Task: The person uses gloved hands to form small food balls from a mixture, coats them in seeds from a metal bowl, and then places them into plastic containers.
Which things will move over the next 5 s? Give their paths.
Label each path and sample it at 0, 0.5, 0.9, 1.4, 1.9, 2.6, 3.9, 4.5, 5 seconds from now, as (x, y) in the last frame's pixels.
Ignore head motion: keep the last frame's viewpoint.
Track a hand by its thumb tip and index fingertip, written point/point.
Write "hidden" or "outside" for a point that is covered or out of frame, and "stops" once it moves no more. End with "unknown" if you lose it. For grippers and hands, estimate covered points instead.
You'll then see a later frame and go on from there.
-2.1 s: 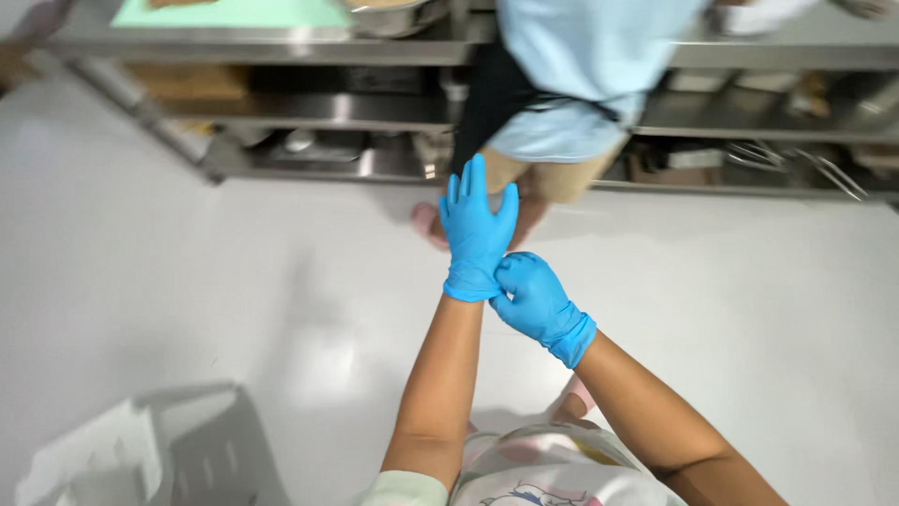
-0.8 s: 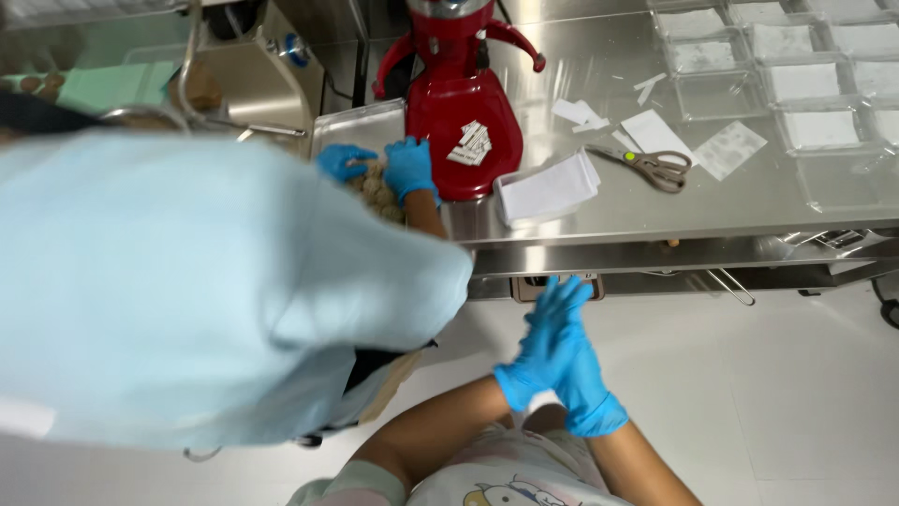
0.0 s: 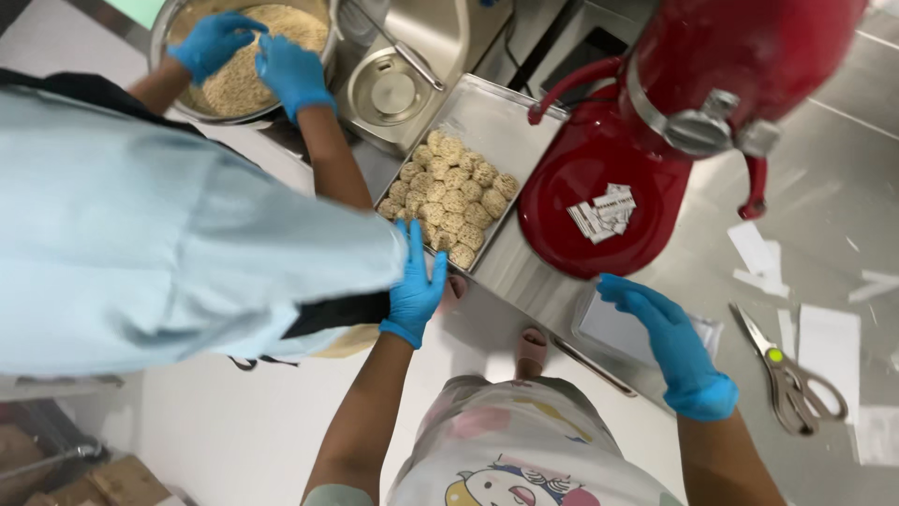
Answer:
sesame-coated ball: hidden hidden hidden (515, 143) (521, 161) (521, 183) (488, 194) (830, 278) outside
sesame-coated ball: hidden hidden hidden (493, 147) (492, 107) (473, 131) (448, 151) (710, 256) (838, 262)
left hand: (440, 256)/(410, 220) (436, 167)/(449, 139) (494, 176)/(499, 147) (497, 179)/(503, 153) (501, 139)/(514, 122) (479, 128)/(489, 117) (443, 144)/(448, 141) (666, 253)/(683, 252) (753, 245)/(771, 246)
right hand: (632, 296)/(608, 280) (507, 175)/(490, 151) (510, 169)/(505, 160) (511, 160)/(509, 131) (533, 141)/(511, 141) (513, 158)/(509, 155) (487, 173)/(475, 173) (855, 281)/(819, 254) outside

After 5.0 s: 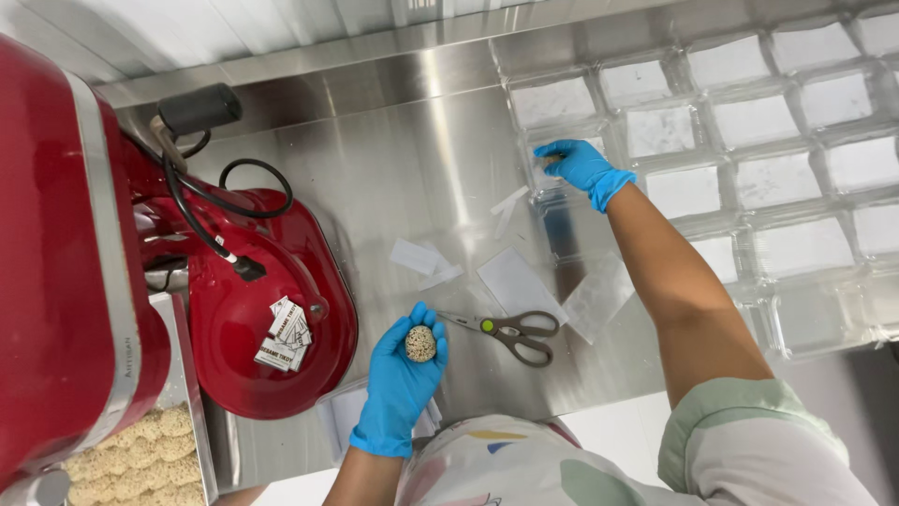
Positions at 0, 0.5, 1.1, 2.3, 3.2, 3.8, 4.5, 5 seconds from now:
sesame-coated ball: (551, 163) (540, 189) (540, 189) (531, 197) outside stops
sesame-coated ball: (420, 343) (464, 275) (538, 170) (522, 177) outside stops
left hand: (405, 322)/(418, 309) (452, 262)/(464, 248) (531, 141)/(541, 149) (509, 183)/(519, 180) outside outside outside outside/(133, 483)
right hand: (547, 172)/(537, 153) (544, 169)/(535, 156) (546, 162)/(537, 147) (548, 177)/(546, 169) (261, 476)/(239, 466) (172, 419)/(137, 393) (192, 433)/(144, 407) (223, 396)/(204, 377)

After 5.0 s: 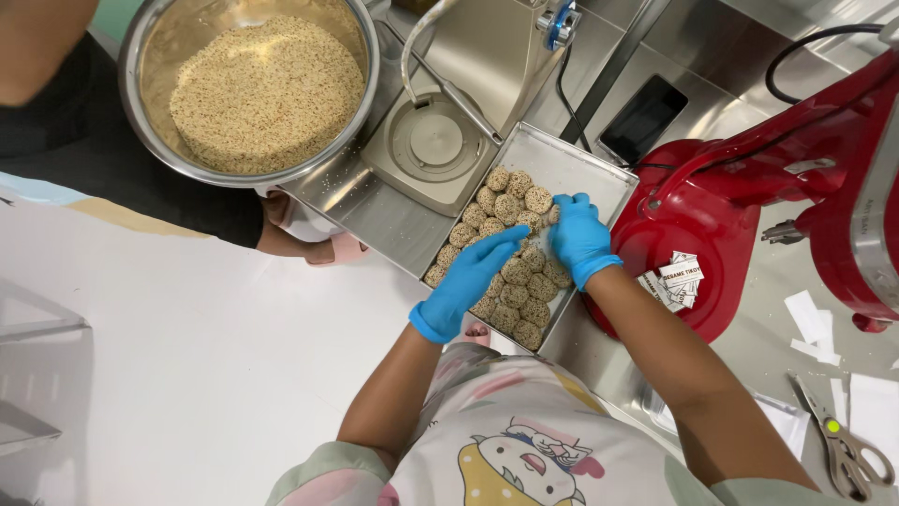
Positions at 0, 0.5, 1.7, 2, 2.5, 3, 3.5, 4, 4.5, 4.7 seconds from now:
sesame-coated ball: (555, 214) (549, 240) (544, 240) (563, 245) (583, 242) (572, 274) (583, 254) (551, 232) (538, 211) (541, 208)
sesame-coated ball: hidden (505, 235) (493, 217) (506, 220) (532, 223) (510, 250) (460, 228) (411, 242) (501, 221) (510, 226)
left hand: (512, 247)/(524, 229) (503, 205)/(513, 212) (486, 202)/(502, 190) (499, 191)/(520, 197) (525, 206)/(539, 180) (511, 219)/(517, 232) (450, 203)/(462, 195) (402, 215)/(409, 216) (499, 203)/(515, 194) (514, 205)/(525, 203)
right hand: (553, 231)/(556, 205) (542, 217)/(529, 197) (562, 212)/(522, 218) (570, 213)/(555, 233) (587, 209)/(572, 193) (576, 241)/(567, 250) (590, 228)/(573, 226) (555, 204)/(542, 202) (532, 223)/(524, 203) (535, 218)/(530, 199)

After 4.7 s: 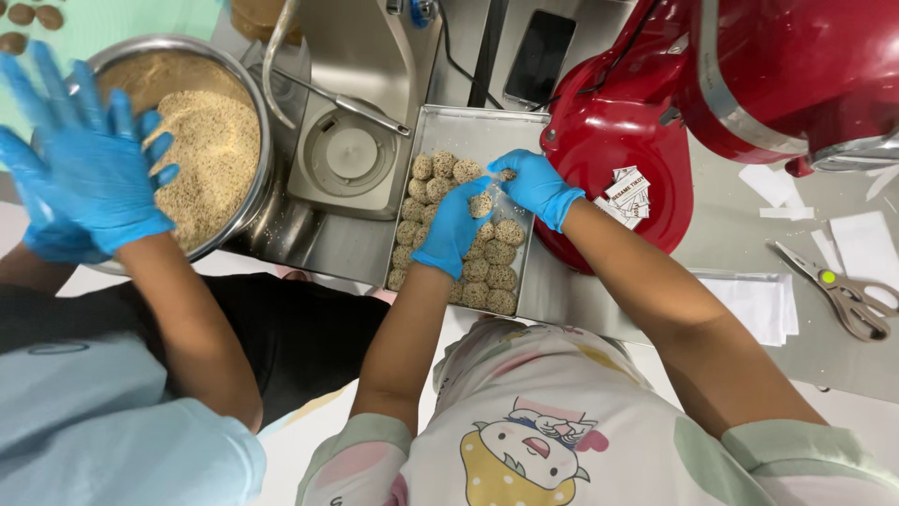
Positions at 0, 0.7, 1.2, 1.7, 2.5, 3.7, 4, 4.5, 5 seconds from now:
sesame-coated ball: (506, 176) (489, 200) (476, 220) (666, 305) outside outside stops
sesame-coated ball: (482, 204) (370, 242) (401, 252) (613, 301) (893, 315) outside outside outside outside
left hand: (478, 182)/(489, 176) (352, 226)/(366, 203) (384, 229)/(397, 222) (597, 274)/(614, 274) (852, 278)/(880, 282) outside outside outside outside
right hand: (505, 187)/(493, 170) (464, 185)/(422, 166) (465, 220)/(440, 194) (668, 268)/(658, 288) outside outside outside outside outside

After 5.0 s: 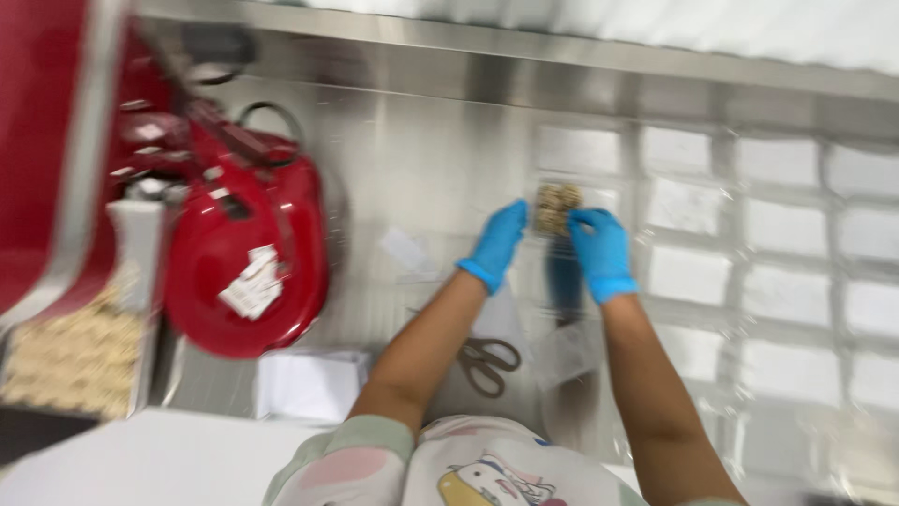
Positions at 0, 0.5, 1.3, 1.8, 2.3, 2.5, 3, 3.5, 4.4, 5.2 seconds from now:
sesame-coated ball: hidden hidden hidden hidden hidden hidden hidden (162, 347) (138, 328) (138, 341)
left hand: (522, 206)/(530, 204) (374, 313)/(397, 290) (18, 438)/(18, 415) outside (91, 429)/(91, 406) (98, 477)/(108, 459) (80, 401)/(71, 377) (34, 384)/(47, 359) (31, 372)/(44, 356) (44, 372)/(53, 341)
right hand: (573, 221)/(575, 213) (557, 247)/(553, 234) (105, 315)/(65, 287) (125, 356)/(93, 361) (146, 423)/(117, 412) (170, 450)/(145, 452) (169, 361)/(145, 360) (170, 359)/(147, 347) (121, 312)/(110, 325) (117, 331)/(115, 323)

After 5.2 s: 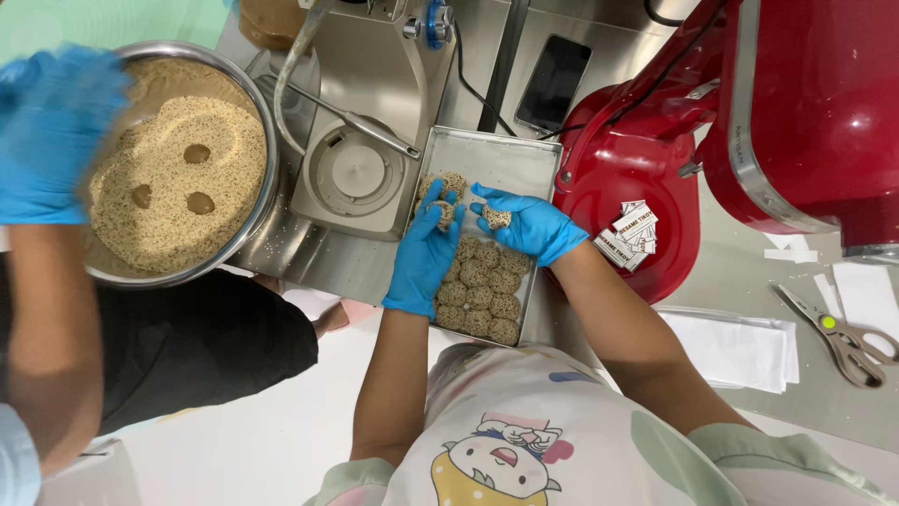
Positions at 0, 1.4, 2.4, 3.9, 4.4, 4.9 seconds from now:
sesame-coated ball: (496, 215) outside outside outside hidden hidden
sesame-coated ball: (442, 215) (841, 334) (889, 270) outside hidden hidden
left hand: (435, 213)/(438, 188) (852, 317)/(866, 306) outside outside outside outside
right hand: (493, 199)/(477, 191) outside outside outside outside outside

